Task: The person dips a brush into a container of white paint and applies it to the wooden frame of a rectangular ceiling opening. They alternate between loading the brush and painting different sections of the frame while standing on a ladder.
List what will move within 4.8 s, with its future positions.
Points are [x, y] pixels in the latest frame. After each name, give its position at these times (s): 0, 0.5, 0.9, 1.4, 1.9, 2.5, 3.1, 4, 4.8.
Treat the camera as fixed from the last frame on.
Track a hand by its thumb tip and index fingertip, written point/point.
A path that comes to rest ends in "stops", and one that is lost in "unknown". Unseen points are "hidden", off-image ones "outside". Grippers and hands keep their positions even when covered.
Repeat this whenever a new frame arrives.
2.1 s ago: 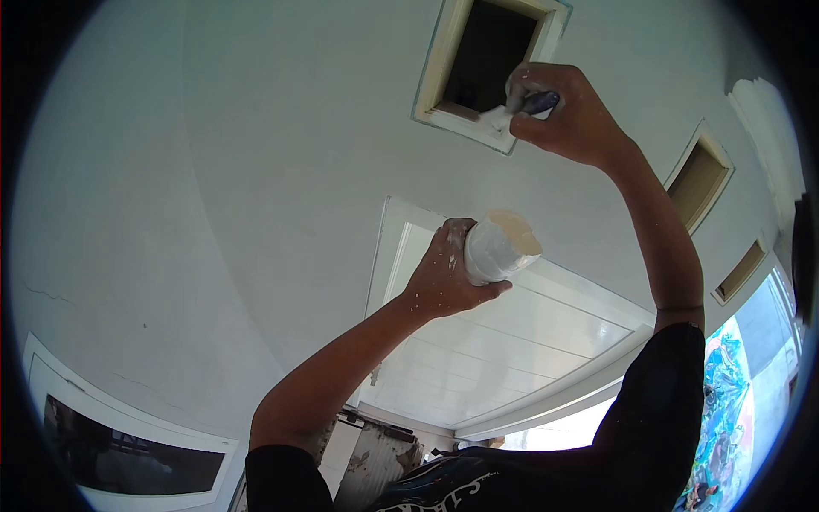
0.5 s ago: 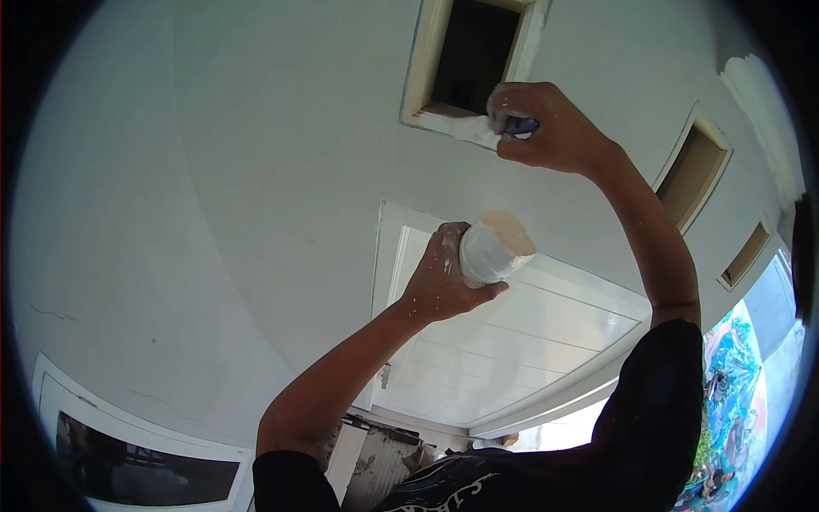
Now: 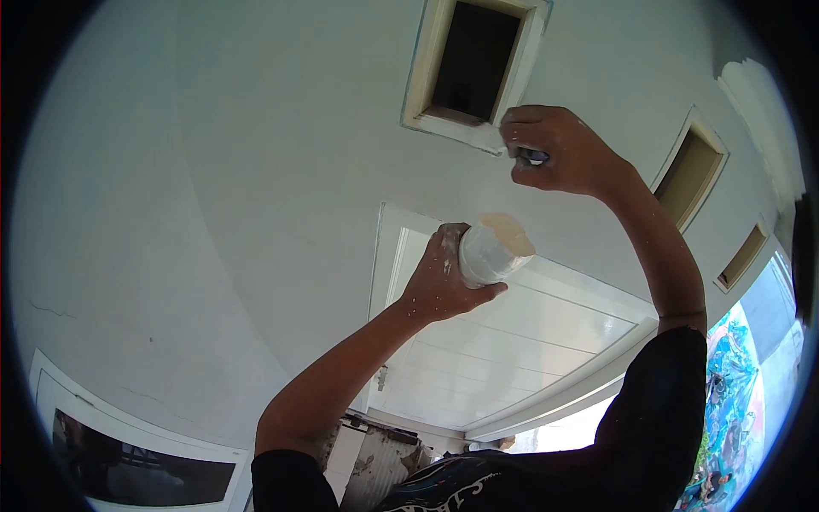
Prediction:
cut plastic bottle of white paint: [494, 251] [495, 252] [496, 253] [496, 252] [497, 261] [496, 311] [492, 320] [508, 322] [509, 322]
paintbrush with purple handle tip: [522, 154] [515, 168] [500, 155] [525, 175] [654, 266] [602, 385] [623, 340] [513, 29] [521, 11]
left hand: [501, 289]/[468, 228] [502, 292]/[472, 229] [501, 293]/[470, 228] [503, 291]/[470, 228] [504, 299]/[478, 236] [501, 345]/[485, 291] [498, 350]/[483, 301] [507, 353]/[491, 300] [506, 355]/[492, 298]
right hand: [524, 169]/[520, 147] [509, 178]/[503, 157] [501, 176]/[497, 155] [526, 192]/[525, 171] [690, 288]/[688, 244] [627, 393]/[617, 392] [635, 348]/[634, 342] [508, 19]/[515, 20] [515, 5]/[520, 3]

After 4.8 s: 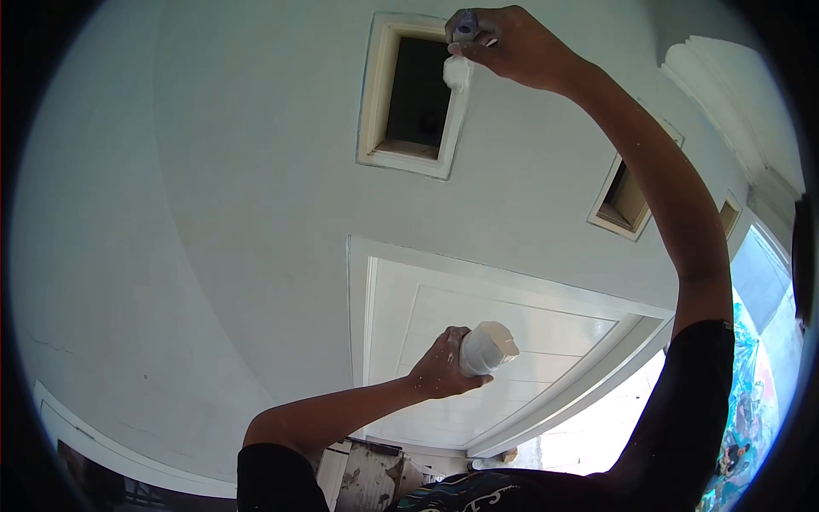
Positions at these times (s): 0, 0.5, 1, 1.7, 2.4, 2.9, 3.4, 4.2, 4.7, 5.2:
cut plastic bottle of white paint: [486, 349] [486, 350] [488, 349] [486, 351] [475, 350] [515, 368] [515, 395] [525, 405] [526, 406] [529, 413]
paintbrush with purple handle tip: [462, 46] [463, 92] [452, 151] [443, 163] [601, 356] [623, 353] [633, 379] [582, 396] [575, 400] [577, 402]
left hand: [487, 382]/[468, 328] [487, 383]/[469, 332] [486, 382]/[467, 332] [486, 383]/[467, 333] [480, 381]/[472, 335] [522, 405]/[509, 356] [520, 422]/[509, 367] [511, 425]/[522, 374] [513, 425]/[521, 376] [508, 428]/[526, 385]
right hand: [455, 41]/[462, 37] [467, 101]/[454, 86] [453, 159]/[443, 146] [455, 177]/[441, 161] [607, 358]/[608, 351] [637, 356]/[629, 352] [648, 373]/[648, 364] [577, 391]/[583, 387] [574, 396]/[580, 391] [578, 395]/[581, 395]

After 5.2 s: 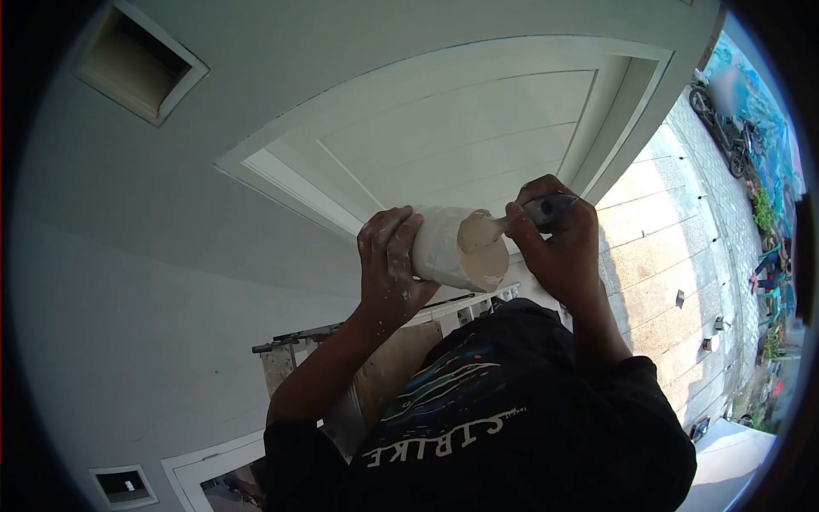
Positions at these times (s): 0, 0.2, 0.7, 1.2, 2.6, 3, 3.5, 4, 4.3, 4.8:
cut plastic bottle of white paint: [458, 247] [456, 248] [446, 237] [449, 238] [231, 122] [192, 97] [172, 95] [166, 96] [186, 127] [201, 144]
paintbrush with purple handle tip: [512, 221] [513, 226] [517, 233] [492, 253] [188, 68] [130, 65] hidden hidden hidden [78, 78]
left hand: [449, 270]/[419, 217] [454, 270]/[417, 216] [459, 268]/[402, 208] [454, 268]/[407, 212] [257, 146]/[221, 122] [211, 111]/[189, 101] [185, 101]/[176, 99] [181, 111]/[172, 101] [193, 171]/[189, 118] [206, 213]/[210, 132]
right hand: [507, 210]/[515, 209] [512, 212]/[520, 211] [518, 232]/[533, 217] [495, 277]/[487, 260] [212, 66]/[180, 45] [149, 55]/[115, 51] unknown

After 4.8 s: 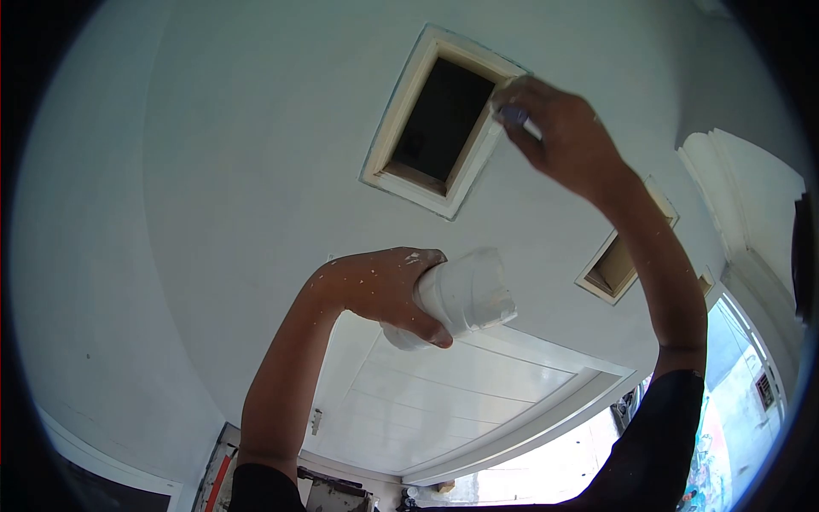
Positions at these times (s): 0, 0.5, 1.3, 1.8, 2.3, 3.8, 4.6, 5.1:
cut plastic bottle of white paint: [457, 297] [466, 326] [426, 285] [424, 287] [425, 289] [423, 295] stops
paintbrush with purple handle tip: [508, 110] [492, 142] [500, 112] [477, 148] [476, 181] [487, 207] [483, 226] [485, 227]
left hand: [437, 357]/[436, 279] [443, 384]/[449, 312] [410, 342]/[417, 278] [407, 341]/[416, 278] [404, 345]/[414, 281] [403, 348]/[413, 284] stops
right hand: [503, 116]/[502, 105] [491, 146]/[485, 132] [500, 109]/[497, 99] [480, 154]/[471, 139] [477, 193]/[469, 178] [486, 210]/[487, 192] [484, 228]/[489, 217] [487, 228]/[492, 217]

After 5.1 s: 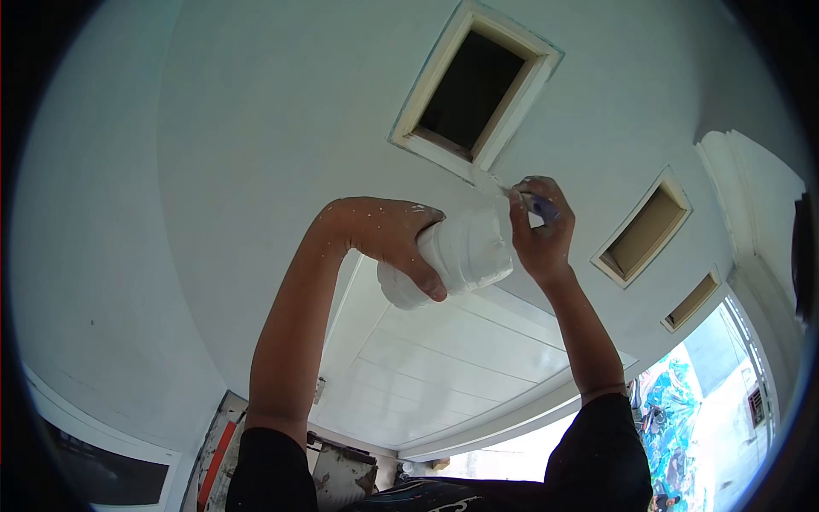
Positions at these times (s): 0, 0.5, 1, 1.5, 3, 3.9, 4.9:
paintbrush with purple handle tip: [513, 193] [513, 147] [514, 121] [536, 67] [582, 60] [572, 78] [541, 15]
right hand: [515, 195]/[522, 184] [511, 143]/[514, 134] [511, 121]/[511, 112] [531, 68]/[532, 58] [584, 59]/[582, 45] [577, 83]/[576, 66] [532, 10]/[535, 6]

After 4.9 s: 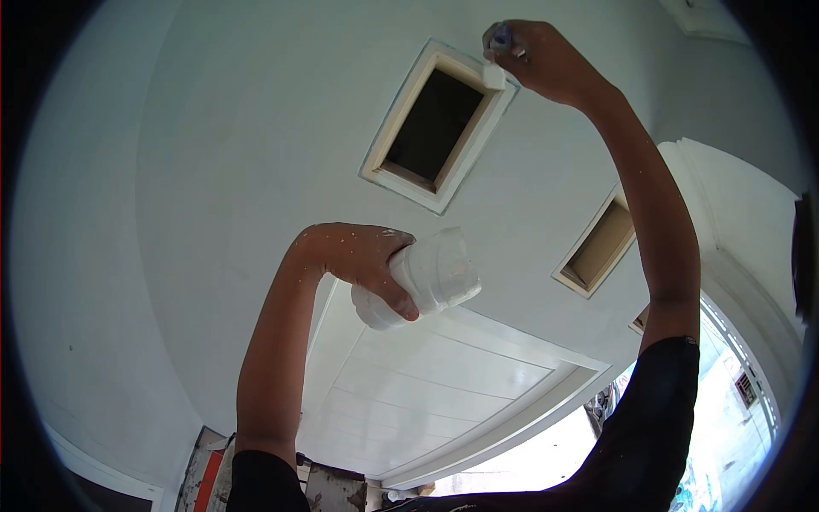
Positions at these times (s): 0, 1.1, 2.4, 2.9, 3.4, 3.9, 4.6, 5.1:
cut plastic bottle of white paint: [424, 276] [422, 275] hidden [425, 278] [426, 282] [423, 281] [429, 290] [434, 295]
paintbrush with purple handle tip: [498, 56] [508, 52] [513, 68] [518, 61] [506, 61] [516, 72] [489, 65] [498, 114]
right hand: [490, 53]/[493, 48] [500, 52]/[502, 42] [509, 68]/[501, 62] [516, 65]/[513, 56] [507, 55]/[506, 46] [510, 70]/[509, 62] [491, 68]/[490, 57] [500, 118]/[492, 99]

